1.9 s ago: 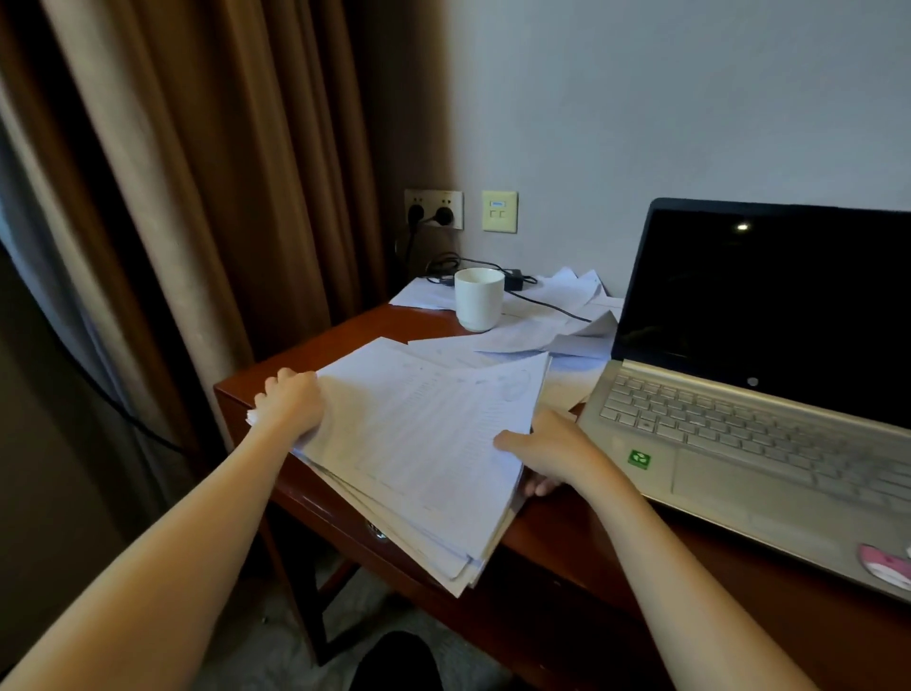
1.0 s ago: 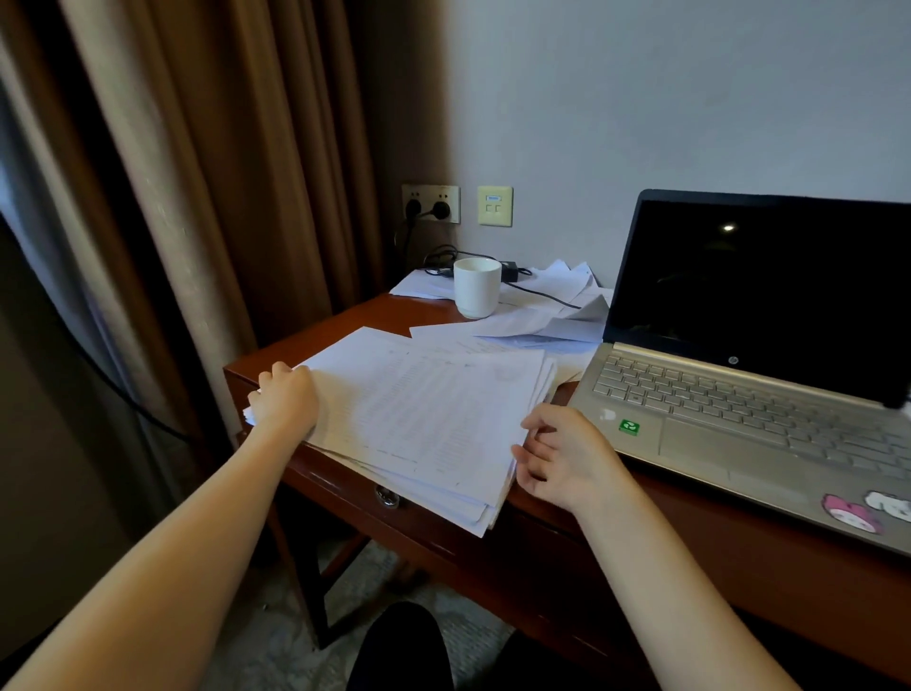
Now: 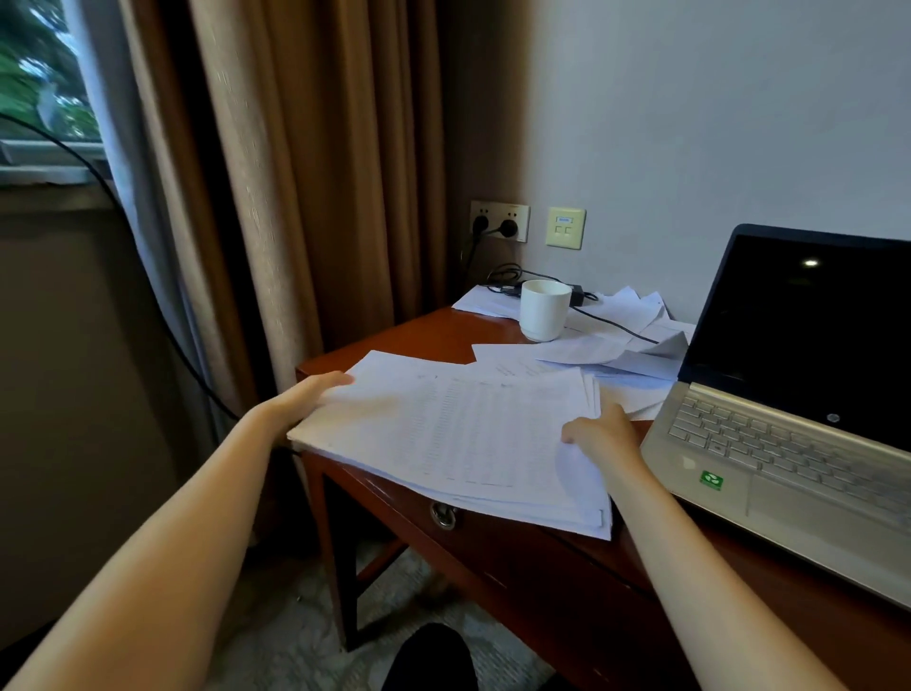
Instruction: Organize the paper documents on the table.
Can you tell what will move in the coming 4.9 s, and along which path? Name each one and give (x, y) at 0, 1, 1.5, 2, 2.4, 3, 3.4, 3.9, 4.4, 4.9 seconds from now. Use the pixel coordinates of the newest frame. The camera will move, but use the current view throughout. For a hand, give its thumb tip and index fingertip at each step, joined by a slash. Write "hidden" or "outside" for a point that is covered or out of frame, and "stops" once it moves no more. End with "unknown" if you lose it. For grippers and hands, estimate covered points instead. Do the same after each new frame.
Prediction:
thick stack of papers: (463, 432) (380, 353) (444, 313) (495, 322) (500, 325) (513, 264) (492, 277) (509, 281) (502, 267) (498, 287)
left hand: (354, 382)/(355, 398) (266, 404)/(268, 393) (323, 335)/(327, 317) (402, 281)/(385, 270) (421, 274)/(389, 254) (413, 254)/(401, 248) (445, 229)/(431, 225) (453, 158)/(439, 155) (451, 231)/(445, 218) (454, 286)/(445, 270)
right hand: (569, 433)/(577, 411) (525, 363)/(513, 375) (532, 314)/(538, 308) (578, 305)/(589, 295) (568, 303)/(583, 291) (594, 298)/(587, 315) (574, 307)/(574, 292) (557, 231)/(565, 213) (537, 270)/(543, 250) (527, 313)/(533, 291)

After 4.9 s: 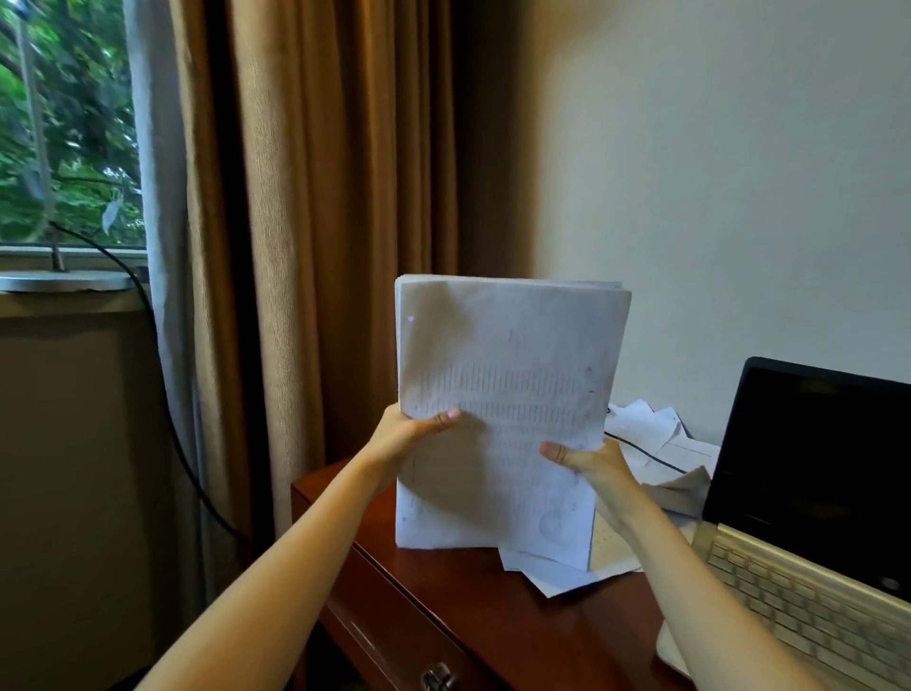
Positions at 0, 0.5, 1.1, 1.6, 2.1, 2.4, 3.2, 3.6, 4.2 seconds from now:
thick stack of papers: (504, 420) (477, 416) (467, 513) (448, 511) (434, 509) (427, 511) (449, 521) (478, 580) (478, 580)
few sheets with printed text: (595, 558) (595, 558) (595, 558) (595, 558) (588, 535) (578, 541) (609, 481) (650, 554) (620, 533)
left hand: (459, 415)/(451, 398) (436, 420)/(426, 419) (431, 517)/(393, 508) (556, 538)/(525, 483) (501, 504)/(493, 489) (488, 500)/(482, 484) (536, 538)/(522, 531) (573, 446)/(578, 489) (550, 508)/(563, 492)
right hand: (535, 447)/(541, 421) (547, 478)/(549, 471) (544, 516)/(545, 500) (542, 497)/(542, 488) (492, 562)/(509, 518) (490, 547)/(519, 547) (612, 462)/(620, 476) (577, 475)/(596, 489) (623, 540)/(600, 528)

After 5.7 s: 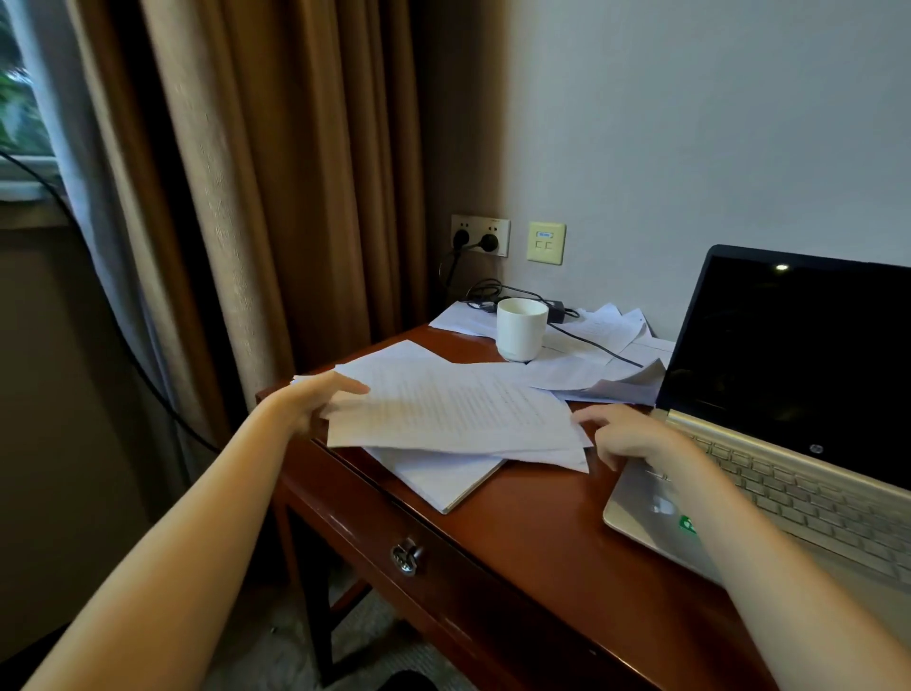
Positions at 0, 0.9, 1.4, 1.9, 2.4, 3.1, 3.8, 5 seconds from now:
few sheets with printed text: (455, 410) (395, 371) (415, 312) (429, 333) (432, 323) (411, 412) (434, 406) (434, 406)
sheet with printed table: (572, 368) (572, 368) (572, 368) (572, 368) (572, 368) (572, 368) (572, 368) (592, 336)
left hand: (368, 398)/(361, 403) (310, 381)/(312, 365) (333, 329)/(326, 312) (353, 336)/(340, 319) (331, 329)/(310, 323) (337, 401)/(335, 411) (374, 381)/(377, 378) (565, 344)/(568, 349)
right hand: (612, 457)/(571, 419) (508, 405)/(508, 399) (528, 332)/(532, 314) (519, 342)/(527, 326) (530, 338)/(529, 330) (497, 428)/(501, 425) (552, 401)/(556, 387) (653, 313)/(650, 322)

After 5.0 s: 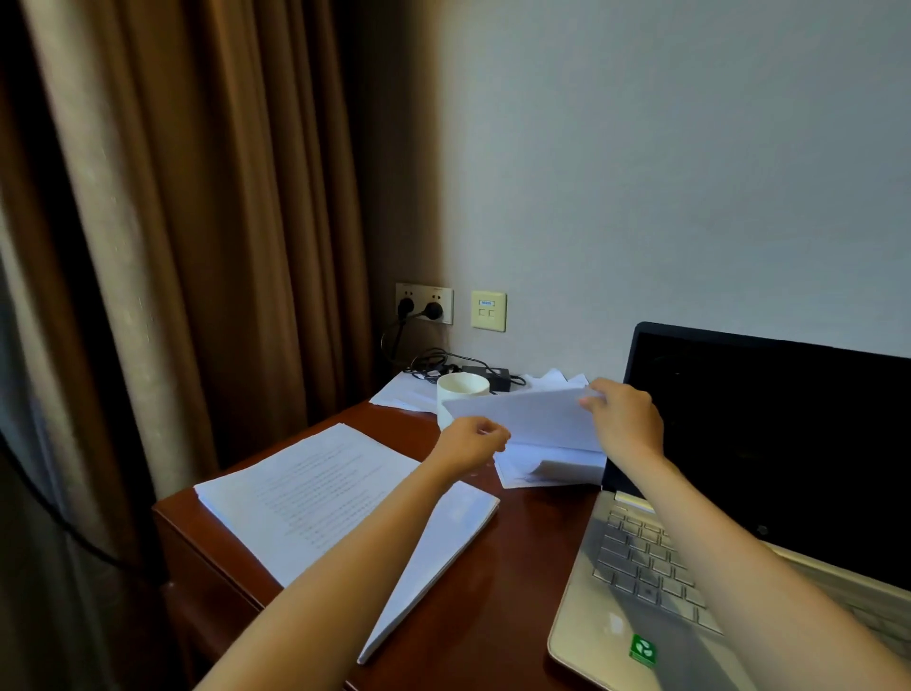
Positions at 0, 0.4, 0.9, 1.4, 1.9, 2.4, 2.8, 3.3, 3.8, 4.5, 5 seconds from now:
sheet with printed table: (530, 419) (488, 439) (449, 458) (405, 454) (394, 433) (419, 409) (373, 453) (355, 512) (346, 527) (335, 534) (348, 528)
left hand: (503, 430)/(507, 433) (481, 416)/(477, 439) (389, 474)/(395, 449) (282, 455)/(304, 448) (298, 445)/(290, 442) (312, 436)/(304, 426) (288, 461)/(276, 437) (248, 514)/(244, 490) (242, 517)/(225, 505) (255, 533)/(245, 512) (361, 488)/(355, 458)
right hand: (588, 394)/(586, 402) (511, 421)/(518, 435) (530, 431)/(529, 446) (500, 440)/(514, 433) (495, 432)/(490, 421) (501, 441)/(500, 434) (467, 482)/(467, 465) (472, 505)/(483, 481) (472, 514)/(485, 486) (482, 508)/(488, 484) (525, 497)/(525, 450)

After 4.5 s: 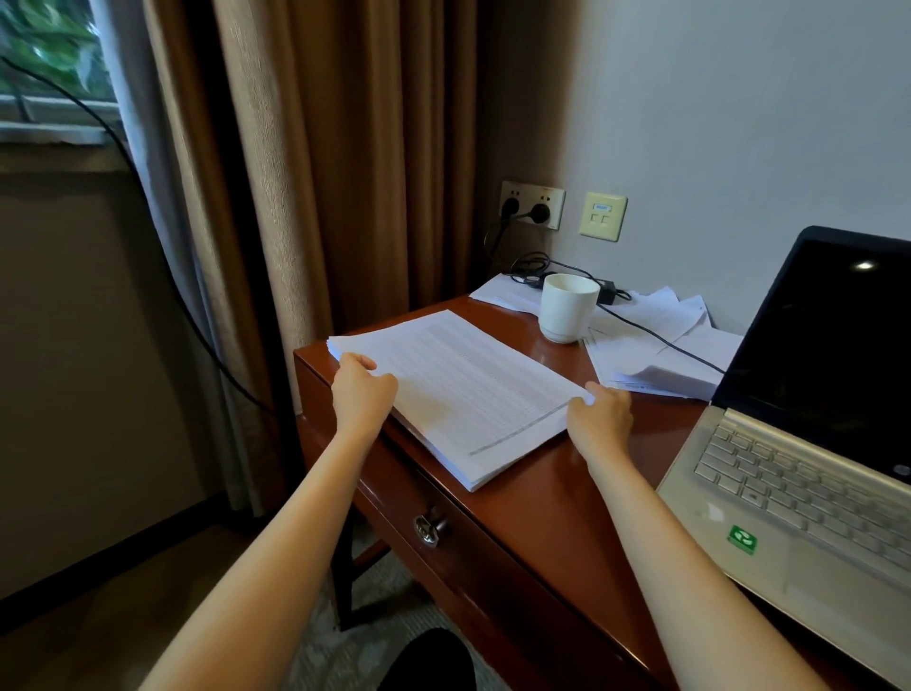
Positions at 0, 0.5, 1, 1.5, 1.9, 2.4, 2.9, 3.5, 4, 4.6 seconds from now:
blank white sheet: (693, 363) (693, 363) (693, 363) (732, 345) (718, 325) (689, 318) (585, 367) (514, 370) (472, 382) (465, 389)
left hand: (380, 381)/(373, 363) (472, 359)/(468, 334) (632, 361)/(621, 365) (660, 340)/(674, 357) (663, 308)/(675, 312) (609, 291)/(614, 295) (452, 331)/(478, 324) (385, 333)/(371, 316) (389, 361)/(383, 354) (391, 375)/(366, 327)
right hand: (584, 397)/(591, 379) (632, 393)/(639, 350) (677, 419)/(706, 373) (688, 416)/(703, 364) (685, 419)/(695, 371) (668, 364)/(648, 369) (724, 363)/(661, 358) (607, 389)/(608, 382) (549, 400)/(553, 399) (563, 419)/(587, 398)

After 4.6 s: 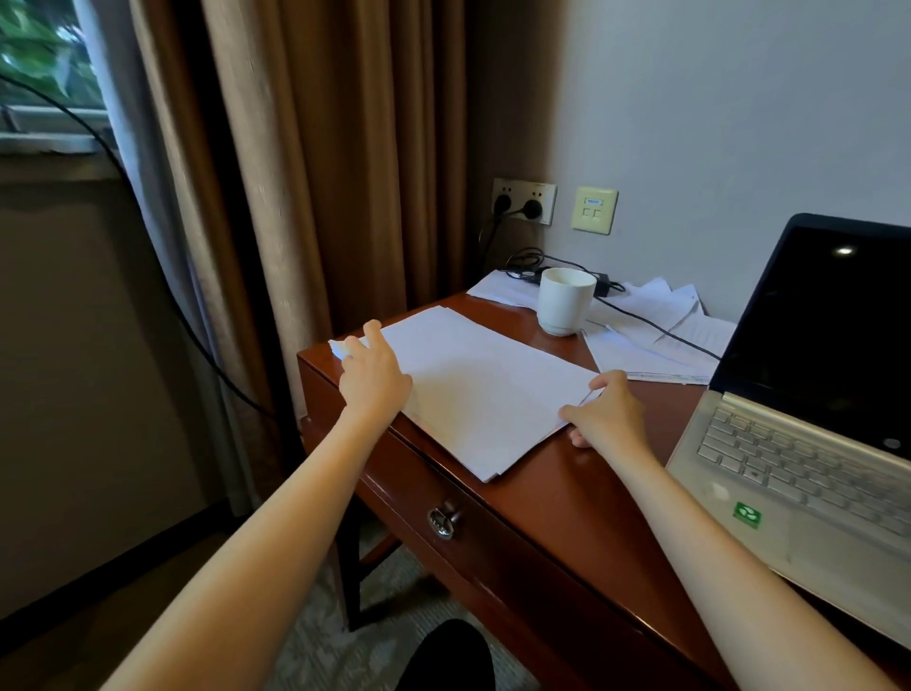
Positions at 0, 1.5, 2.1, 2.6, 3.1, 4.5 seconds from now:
blank white sheet: (470, 385) (442, 383) stops
creased sheet with writing: (641, 313) (632, 298) (625, 296) (598, 289) (617, 304) (640, 208)
left hand: (397, 373)/(371, 326) (584, 297)/(533, 246) (603, 257)/(594, 246) (627, 271)/(641, 284) (611, 299)/(614, 295) (642, 182)/(649, 177)
right hand: (568, 409)/(591, 388) (619, 328)/(607, 307) (635, 311)/(632, 320) (627, 295)/(630, 298) (640, 308)/(628, 314) (735, 212)/(727, 228)

